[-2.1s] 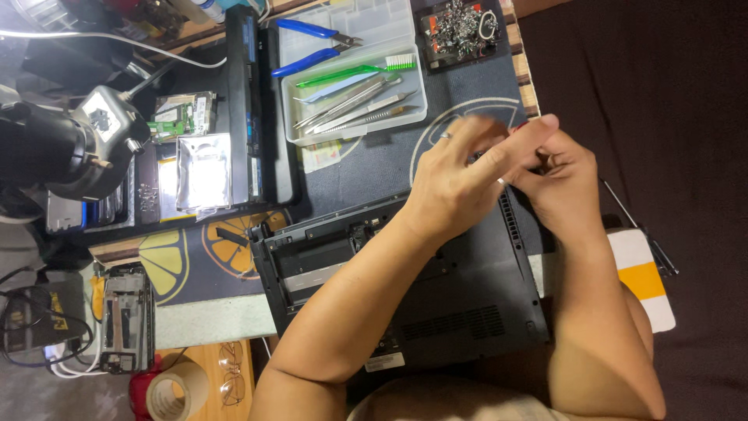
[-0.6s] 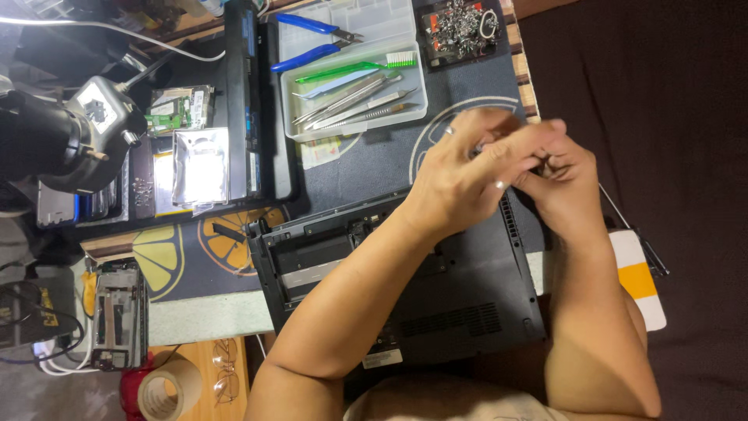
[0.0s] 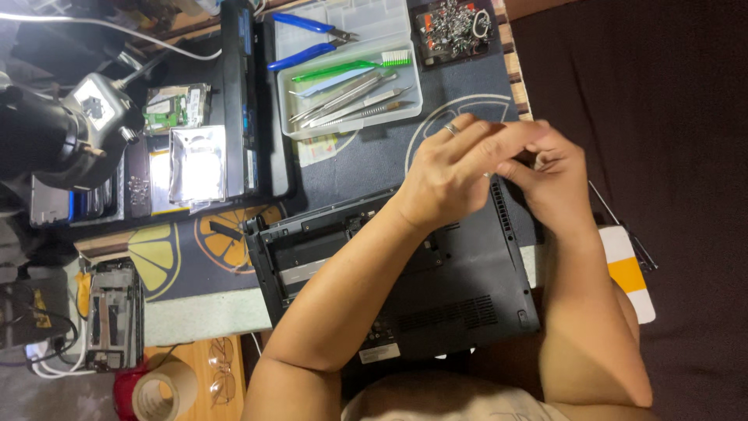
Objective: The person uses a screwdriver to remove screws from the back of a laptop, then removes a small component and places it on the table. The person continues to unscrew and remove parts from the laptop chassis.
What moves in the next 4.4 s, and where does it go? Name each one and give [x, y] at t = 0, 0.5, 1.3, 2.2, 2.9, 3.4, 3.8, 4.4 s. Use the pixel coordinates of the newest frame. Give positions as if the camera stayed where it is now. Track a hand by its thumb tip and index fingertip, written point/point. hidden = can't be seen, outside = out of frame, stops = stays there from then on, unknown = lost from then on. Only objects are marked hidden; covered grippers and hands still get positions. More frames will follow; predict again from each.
black laptop: [392, 271] [398, 260] [412, 276] [434, 262] [465, 259] [425, 269] stops
red-capped precision screwdriver: hidden [346, 176] [350, 257] [399, 222] [445, 198] [393, 214] [394, 199] [398, 199]
left hand: [499, 143]/[533, 117] [348, 182]/[317, 131] [352, 270]/[337, 243] [399, 234]/[395, 203] [443, 208]/[449, 174] [391, 224]/[392, 192] [396, 212]/[400, 179] [401, 207]/[402, 177]
right hand: [491, 161]/[496, 132] [486, 171]/[488, 146] [498, 179]/[496, 156] [551, 154]/[544, 150] [594, 155]/[595, 142] [537, 176]/[539, 161] [611, 227]/[620, 208] [564, 232]/[572, 223]

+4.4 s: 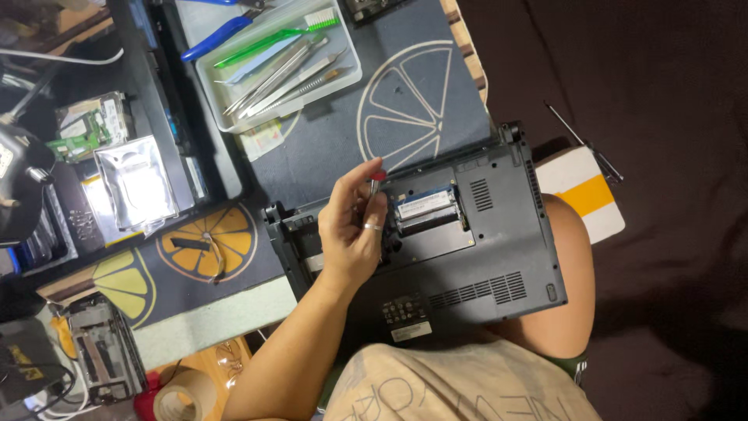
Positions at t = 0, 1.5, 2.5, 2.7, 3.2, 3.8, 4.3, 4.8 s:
black laptop: [423, 246] [398, 245] [402, 254] [398, 252] stops
red-capped precision screwdriver: [375, 187] [326, 232] [359, 216] [406, 198] [483, 156] [393, 179] [325, 197] hidden
left hand: [381, 195]/[375, 162] [331, 239]/[305, 222] [357, 216]/[337, 194] [423, 187]/[420, 178] [485, 153]/[479, 142] [476, 156]/[495, 134] [353, 191]/[288, 189] [384, 215]/[377, 202]
right hand: [561, 182]/[566, 168] [469, 174]/[493, 124] [470, 172]/[499, 124] [469, 165]/[497, 118] [468, 163]/[495, 115] [467, 171]/[492, 120] [471, 170]/[478, 148] [476, 168]/[476, 161]

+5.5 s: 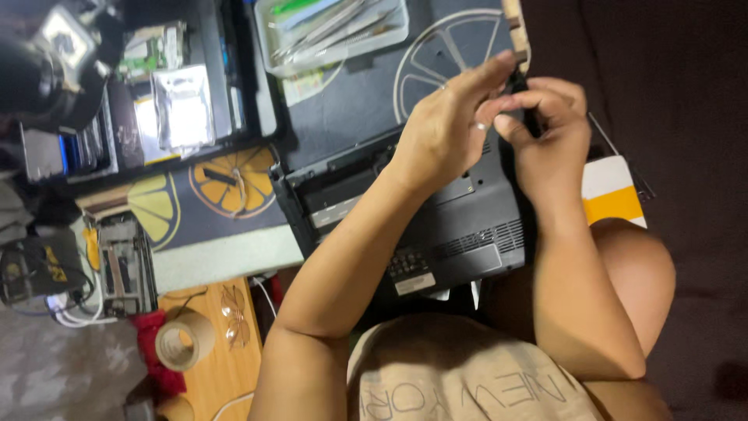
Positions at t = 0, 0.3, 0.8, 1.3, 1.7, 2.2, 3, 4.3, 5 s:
black laptop: [411, 199] [411, 196] [408, 189] [406, 186] [400, 185] [404, 181] [410, 189] [495, 162] [495, 162]
red-capped precision screwdriver: hidden hidden hidden hidden hidden hidden [291, 248] [359, 196] [373, 203]
left hand: [502, 98]/[502, 52] [498, 105]/[514, 56] [499, 99]/[504, 49] [477, 185]/[513, 159] [482, 179]/[499, 146] [489, 173]/[503, 151] [280, 236]/[244, 218] [357, 187]/[320, 153] [381, 199]/[345, 164]
right hand: [500, 118]/[511, 101] [501, 119]/[514, 100] [493, 118]/[503, 97] [493, 115]/[497, 94] [490, 116]/[491, 96] [498, 111]/[495, 89] [501, 109]/[502, 94] [514, 111]/[536, 75] [497, 31]/[496, 15]

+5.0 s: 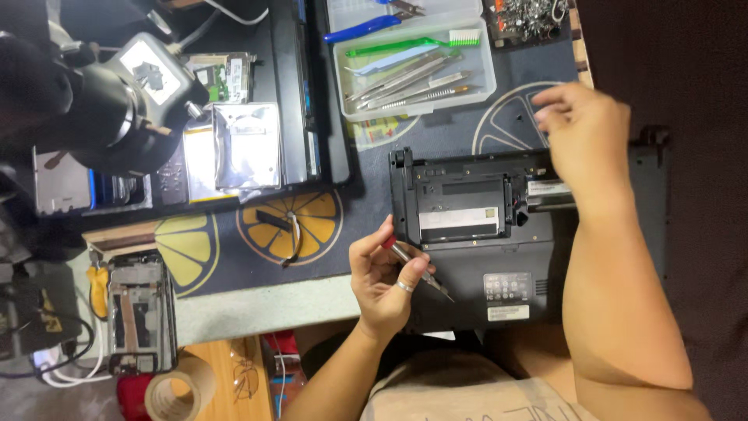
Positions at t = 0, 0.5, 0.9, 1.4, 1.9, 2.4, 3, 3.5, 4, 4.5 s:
red-capped precision screwdriver: [416, 267] [411, 260] [415, 263] [508, 225] [504, 231] [506, 231] [517, 214] [531, 212] hidden hidden
tiny screw: hidden hidden hidden [549, 207] [546, 212] [547, 212] [536, 215] hidden hidden hidden
left hand: [423, 262]/[389, 225] [421, 259]/[387, 224] [429, 259]/[392, 226] [515, 220]/[466, 214] [514, 226]/[462, 222] [518, 226]/[467, 224] [531, 214]/[494, 190] [533, 213]/[540, 189] [530, 207]/[540, 178] [522, 224]/[576, 211]
right hand: [540, 110]/[539, 95] [519, 118]/[525, 114] [551, 196]/[568, 192] [554, 211]/[588, 177] [551, 213]/[580, 177] [548, 212]/[577, 182] [531, 216]/[554, 191] [521, 226]/[526, 197] [550, 210]/[544, 181] [547, 197]/[541, 180]

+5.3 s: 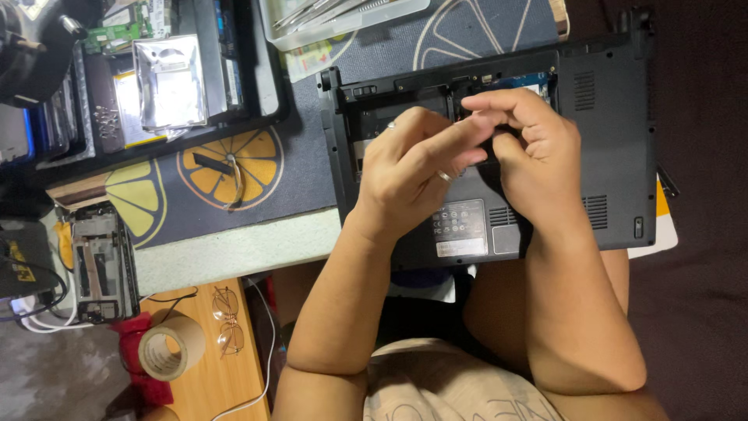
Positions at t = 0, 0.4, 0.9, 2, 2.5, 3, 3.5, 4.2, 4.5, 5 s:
red-capped precision screwdriver: hidden hidden hidden hidden hidden hidden [461, 152] [480, 147] [480, 153] [490, 149]
left hand: [486, 152]/[482, 117] [476, 144]/[475, 115] [474, 141]/[475, 111] [470, 141]/[466, 114] [469, 157]/[498, 137] [469, 158]/[475, 142] [469, 156]/[472, 127] [464, 148]/[486, 119] [465, 147]/[488, 119] [484, 162]/[491, 134]
right hand: [499, 133]/[473, 103] [491, 132]/[468, 107] [491, 133]/[464, 108] [475, 147]/[468, 109] [476, 135]/[468, 103] [466, 152]/[463, 103] [460, 163]/[476, 92] [453, 150]/[487, 83] [445, 147]/[493, 80] [456, 157]/[508, 78]

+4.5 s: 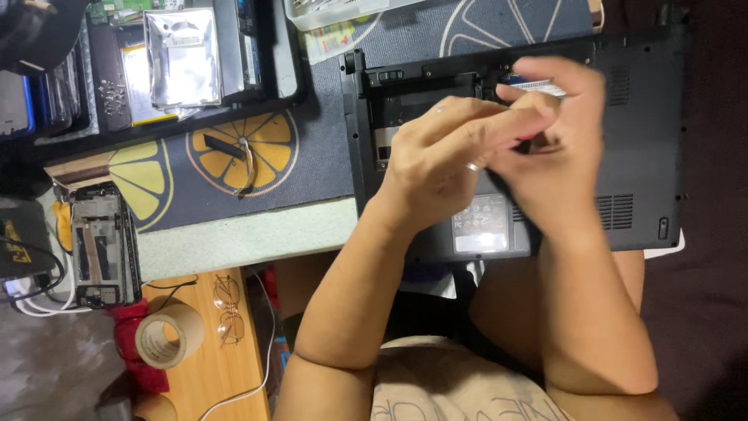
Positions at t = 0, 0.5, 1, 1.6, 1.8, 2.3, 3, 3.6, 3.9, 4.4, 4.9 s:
red-capped precision screwdriver: [512, 143] [524, 139] [501, 139] [530, 143] [509, 134] hidden hidden hidden [489, 142] [425, 124] [362, 105]
left hand: [497, 136]/[531, 106] [517, 152]/[535, 121] [503, 133]/[523, 102] [502, 143]/[544, 117] [493, 139]/[529, 104] [504, 138]/[521, 117] [506, 141]/[526, 102] [503, 163]/[541, 132] [504, 144]/[544, 114] [500, 141]/[534, 108] [508, 140]/[527, 111]
right hand: [470, 136]/[530, 66] [482, 147]/[547, 63] [496, 144]/[575, 48] [479, 142]/[539, 69] [497, 140]/[561, 52] [550, 100]/[586, 45] [497, 145]/[514, 83] [487, 153]/[524, 95] [493, 140]/[546, 69] [481, 142]/[533, 62] [491, 141]/[535, 66]

